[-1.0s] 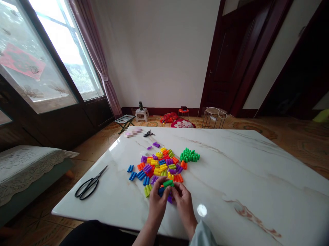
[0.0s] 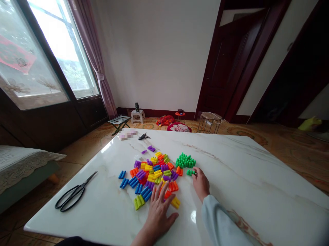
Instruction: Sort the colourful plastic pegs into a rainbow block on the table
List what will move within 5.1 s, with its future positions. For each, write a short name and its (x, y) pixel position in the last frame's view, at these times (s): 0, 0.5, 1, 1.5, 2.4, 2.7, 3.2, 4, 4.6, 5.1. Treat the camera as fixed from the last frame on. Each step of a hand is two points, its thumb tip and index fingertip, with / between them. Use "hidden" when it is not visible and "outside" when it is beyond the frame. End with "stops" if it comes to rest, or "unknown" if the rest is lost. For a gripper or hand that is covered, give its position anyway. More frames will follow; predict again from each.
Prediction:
lime green peg piece: hidden hidden hidden hidden (164, 175) (169, 181) (192, 186) (191, 169) (187, 171) (181, 168)
left hand: (172, 214)/(177, 196) (171, 211)/(176, 195) (164, 186)/(166, 177) (159, 162)/(157, 156) (164, 175)/(164, 172) (170, 182)/(168, 175) (176, 221)/(179, 202) (169, 203)/(173, 187) stops
right hand: (195, 175)/(193, 170) (192, 173)/(190, 170) (180, 182)/(174, 171) (179, 183)/(173, 171) (179, 178)/(175, 170) (174, 183)/(173, 182) (194, 187)/(193, 184) (195, 172)/(194, 168) (191, 173)/(190, 169) (185, 169)/(184, 168)

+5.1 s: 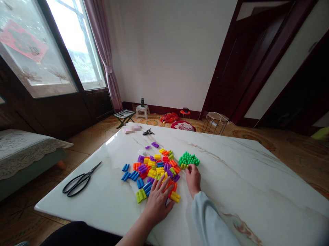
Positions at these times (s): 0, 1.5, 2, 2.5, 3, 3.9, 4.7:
yellow peg piece: (175, 197) (175, 197) (175, 197) (175, 197) (175, 197) (179, 189) (195, 192)
left hand: (170, 200)/(175, 185) (159, 167)/(163, 163) (163, 172)/(168, 163) (165, 172)/(168, 169) (164, 202)/(165, 184) (169, 195)/(167, 180) (164, 190)/(168, 181)
right hand: (188, 168)/(188, 167) (180, 186)/(177, 186) (182, 186)/(177, 185) (181, 186)/(177, 186) (178, 186)/(178, 187) (178, 187)/(176, 189) (193, 191)/(196, 189)

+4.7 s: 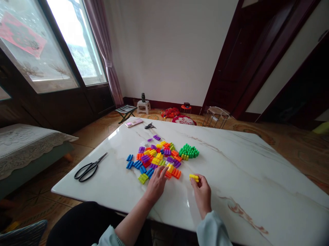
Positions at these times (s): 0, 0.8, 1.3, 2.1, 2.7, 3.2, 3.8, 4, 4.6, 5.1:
yellow peg piece: (194, 178) (194, 160) (190, 158) (191, 158) (191, 158) (191, 158) (191, 158) (191, 158) (184, 163) hidden
yellow peg piece: (170, 168) (170, 168) (170, 168) (169, 165) (180, 168) (199, 159) (197, 161) (196, 160) (191, 167) (169, 166)
right hand: (193, 177)/(195, 176) (195, 162)/(195, 158) (193, 159)/(194, 156) (173, 169)/(171, 163) (183, 171)/(182, 167) (203, 162)/(201, 158) (201, 164)/(199, 158) (194, 159)/(196, 157) (187, 164)/(187, 164) (176, 149)/(172, 148)

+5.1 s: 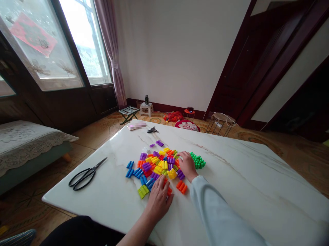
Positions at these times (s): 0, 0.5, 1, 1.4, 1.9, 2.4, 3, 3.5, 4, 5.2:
lime green peg piece: hidden hidden hidden (177, 151) (193, 190) (192, 191) (202, 185) (201, 170) (194, 169) (195, 170)
lime green peg piece: hidden hidden hidden hidden (196, 197) (200, 202) (205, 206) stops
right hand: (181, 159)/(176, 157) (177, 158)/(171, 150) (178, 157)/(173, 152) (180, 155)/(175, 151) (195, 197)/(193, 185) (196, 196)/(194, 188) (205, 189)/(204, 189) (205, 171)/(204, 170) (199, 170)/(197, 168) (202, 185)/(201, 183)

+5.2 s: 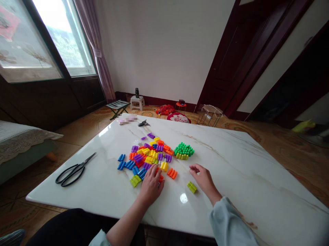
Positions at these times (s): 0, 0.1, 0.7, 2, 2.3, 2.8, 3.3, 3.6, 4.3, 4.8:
lime green peg piece: (192, 187) (192, 187) (194, 181) (189, 157) stops
left hand: (162, 180)/(163, 172) (162, 179)/(163, 172) (162, 179)/(163, 171) (161, 180)/(163, 171) (161, 179)/(164, 172) (165, 163)/(164, 154) (158, 155)/(165, 153) (159, 154)/(165, 153) (157, 164)/(154, 159) (161, 161)/(159, 156)
right hand: (190, 170)/(190, 168) (191, 177)/(191, 174) (195, 173)/(193, 177) (193, 162)/(194, 159) (178, 174)/(176, 174) (178, 173)/(176, 174) (178, 173)/(176, 174) (178, 173)/(176, 174) (178, 174)/(176, 174) (178, 172)/(179, 166)

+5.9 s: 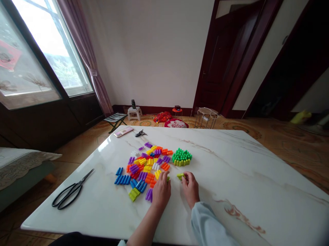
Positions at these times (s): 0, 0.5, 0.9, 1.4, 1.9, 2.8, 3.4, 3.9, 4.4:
lime green peg piece: (180, 176) (178, 167) (175, 165) stops
lime green peg piece: (168, 179) (171, 178) (169, 177) (170, 178) (184, 168) (181, 165) stops
left hand: (168, 181)/(169, 172) (170, 181)/(173, 178) (167, 182)/(171, 176) (169, 183)/(171, 173) (170, 182)/(172, 173) (169, 182)/(172, 173) (170, 183)/(174, 181) (160, 195)/(164, 189) (156, 181)/(153, 172)
right hand: (184, 177)/(184, 175) (181, 169)/(179, 166) (178, 177)/(174, 171) (174, 181)/(170, 175) (189, 169)/(185, 166) (185, 174)/(180, 169) (180, 181)/(177, 174) stops

